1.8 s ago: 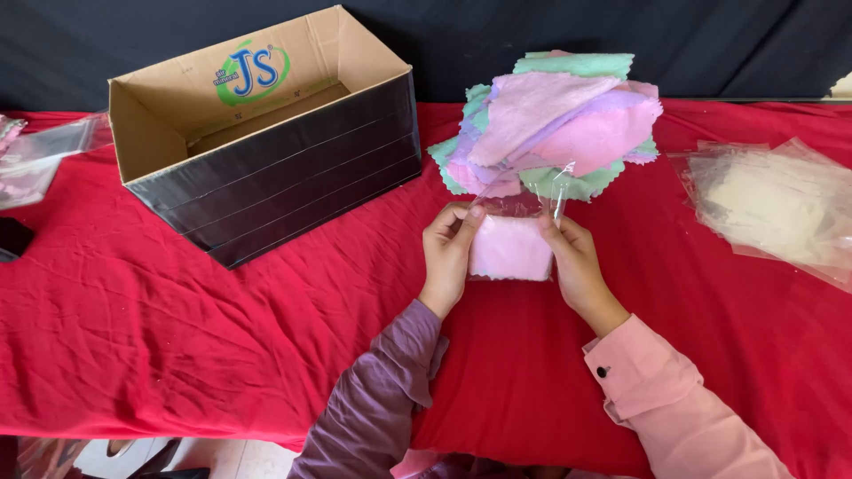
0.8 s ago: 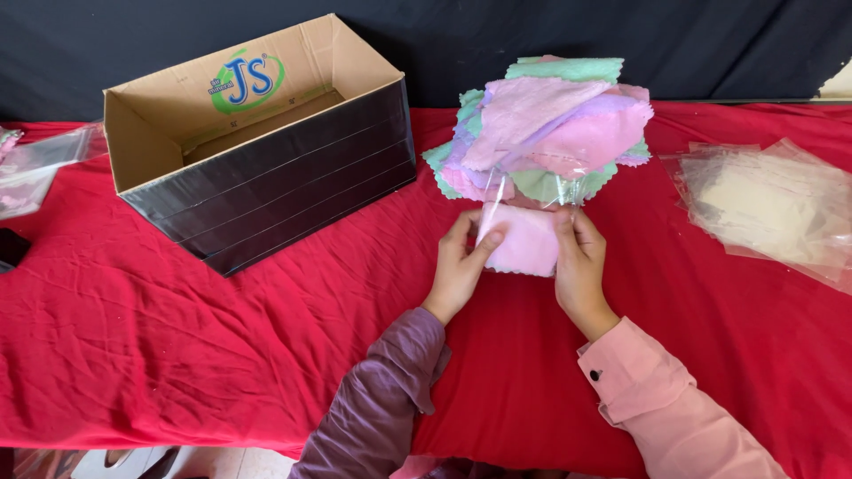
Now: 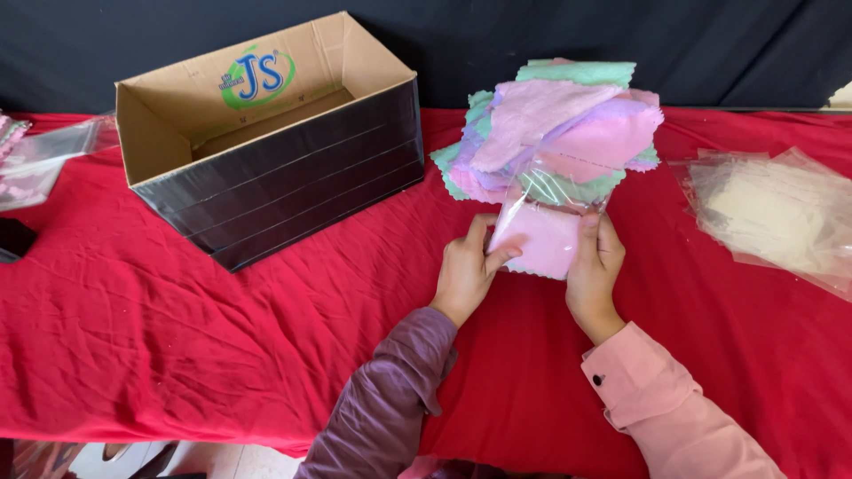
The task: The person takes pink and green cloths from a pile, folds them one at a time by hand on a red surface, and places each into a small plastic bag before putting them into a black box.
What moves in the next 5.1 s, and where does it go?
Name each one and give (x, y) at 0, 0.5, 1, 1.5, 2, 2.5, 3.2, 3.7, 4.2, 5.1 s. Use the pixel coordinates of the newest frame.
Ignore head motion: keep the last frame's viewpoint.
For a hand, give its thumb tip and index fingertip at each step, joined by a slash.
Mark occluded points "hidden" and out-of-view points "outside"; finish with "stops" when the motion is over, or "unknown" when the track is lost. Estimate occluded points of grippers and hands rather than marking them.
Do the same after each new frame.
folded pink cloth in clear plastic bag: (541, 229) (553, 222) (522, 233) (520, 236) (517, 215) (532, 210) (552, 204) (510, 167) (417, 73) hidden
left hand: (522, 252)/(500, 225) (531, 255)/(508, 241) (523, 236)/(496, 224) (509, 231)/(495, 225) (502, 241)/(509, 209) (504, 233)/(508, 217) (501, 243)/(514, 233) (485, 235)/(487, 204) (439, 169)/(419, 122) (423, 141)/(404, 100)
right hand: (595, 219)/(569, 217) (604, 212)/(581, 198) (537, 233)/(537, 227) (563, 222)/(553, 222) (534, 230)/(526, 223) (569, 213)/(547, 215) (589, 203)/(570, 202) (552, 222)/(565, 207) (541, 225)/(550, 207) (538, 229)/(544, 211)

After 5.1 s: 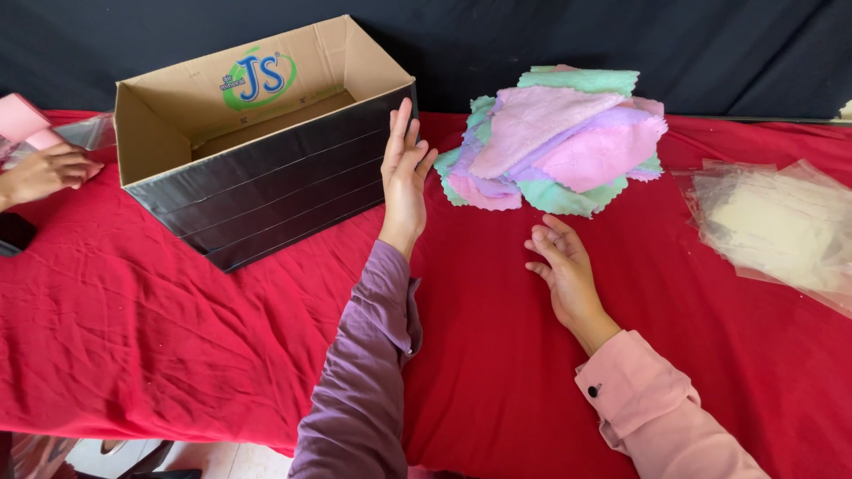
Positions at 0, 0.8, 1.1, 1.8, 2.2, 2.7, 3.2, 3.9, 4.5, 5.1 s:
two-sided pink and green cloth: (537, 122) (537, 122) (542, 122) (542, 117) (559, 123) (566, 183) (558, 194) (573, 238) (520, 284) (525, 282)
left hand: (423, 144)/(404, 102) (496, 192)/(489, 170) (508, 201)/(505, 173) (503, 182)/(505, 149) (553, 199)/(560, 166) (591, 228)/(593, 153) (483, 152)/(497, 134) (502, 262)/(504, 259) (460, 295)/(452, 289) (444, 234)/(441, 235)
right hand: (538, 236)/(545, 218) (542, 233)/(550, 219) (542, 235)/(550, 220) (537, 235)/(545, 219) (551, 231)/(594, 198) (539, 242)/(555, 223) (629, 211)/(636, 187) (622, 213)/(617, 202) (606, 290)/(593, 303) (592, 245)/(605, 239)

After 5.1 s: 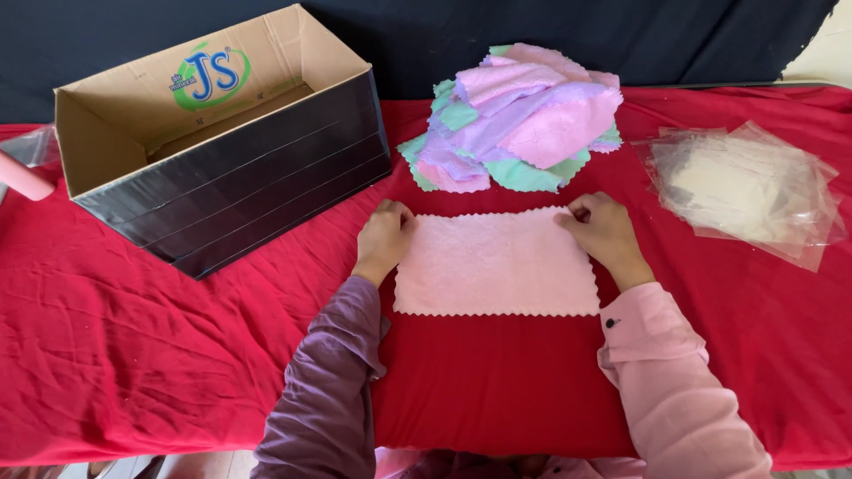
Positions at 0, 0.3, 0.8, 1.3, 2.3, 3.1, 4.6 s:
two-sided pink and green cloth: (495, 263) (496, 256) (498, 252) (498, 252) (498, 252) (505, 248) (507, 249)
left hand: (413, 223)/(409, 224) (420, 211)/(417, 194) (461, 246)/(453, 215) (468, 241)/(454, 213) (432, 235)/(439, 218) (441, 219)/(448, 214) (510, 275)/(498, 232)
right hand: (556, 222)/(568, 215) (550, 210)/(568, 186) (449, 263)/(461, 228) (521, 217)/(546, 194) (512, 235)/(525, 209) (467, 282)/(454, 275) (546, 228)/(551, 225)

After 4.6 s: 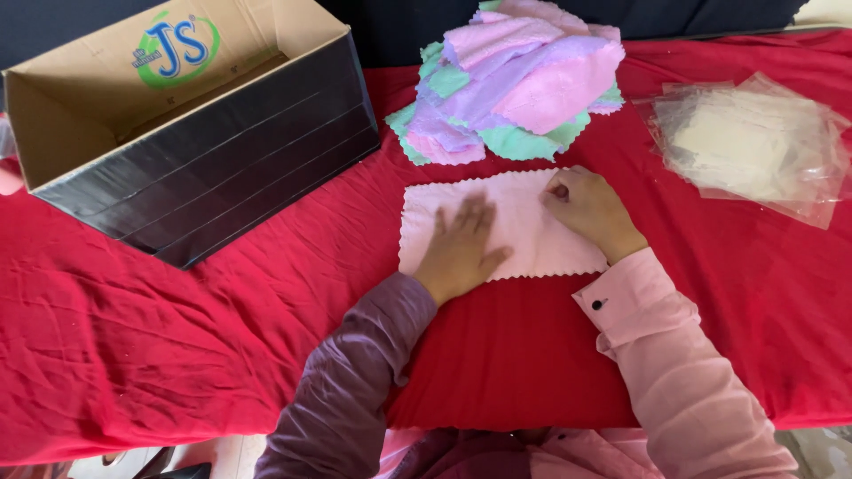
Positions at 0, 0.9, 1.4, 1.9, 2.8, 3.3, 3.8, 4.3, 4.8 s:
two-sided pink and green cloth: (503, 225) (507, 227) (510, 227) (497, 227) (497, 227) (497, 227) (502, 225) (495, 225) (498, 151)
left hand: (508, 251)/(494, 207) (485, 213)/(468, 180) (513, 241)/(523, 212) (548, 288)/(567, 276) (441, 204)/(419, 159) (463, 220)/(446, 177) (426, 204)/(411, 172) (410, 194)/(404, 190) (402, 168)/(397, 171)
right hand: (545, 200)/(549, 196) (572, 199)/(592, 176) (585, 209)/(583, 182) (590, 212)/(586, 181) (512, 191)/(516, 156) (509, 196)/(512, 174) (580, 183)/(584, 171) (575, 178)/(582, 173) (614, 129)/(617, 132)

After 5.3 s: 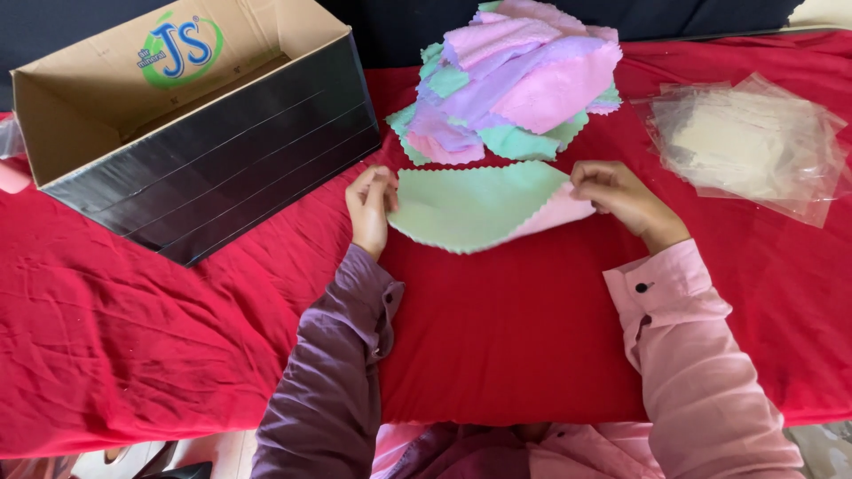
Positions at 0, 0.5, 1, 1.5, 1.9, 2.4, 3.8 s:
two-sided pink and green cloth: (486, 206) (496, 219) (499, 216) (486, 223) (493, 221) (498, 222) (481, 216)
left hand: (384, 169)/(398, 184) (403, 183)/(402, 188) (402, 188)/(401, 188) (532, 230)/(541, 202) (488, 207)/(485, 181) (420, 191)/(412, 188) (443, 196)/(425, 174)
right hand: (576, 193)/(577, 197) (587, 162)/(592, 192) (568, 167)/(586, 141) (547, 195)/(546, 175) (525, 194)/(538, 174) (553, 184)/(564, 181) (511, 192)/(521, 172)

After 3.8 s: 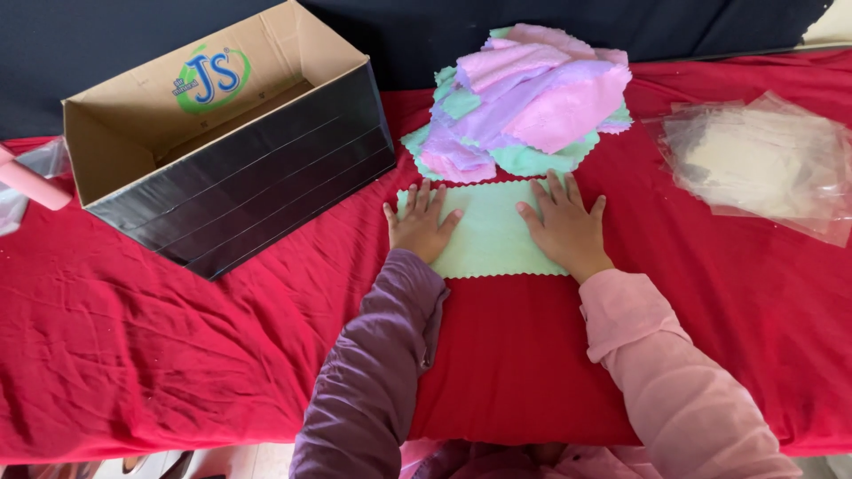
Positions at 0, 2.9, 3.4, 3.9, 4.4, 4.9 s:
left hand: (457, 208)/(440, 187) (578, 258)/(575, 224) (502, 204)/(490, 181) (478, 196)/(448, 187) (554, 244)/(541, 205) (505, 206)/(492, 181)

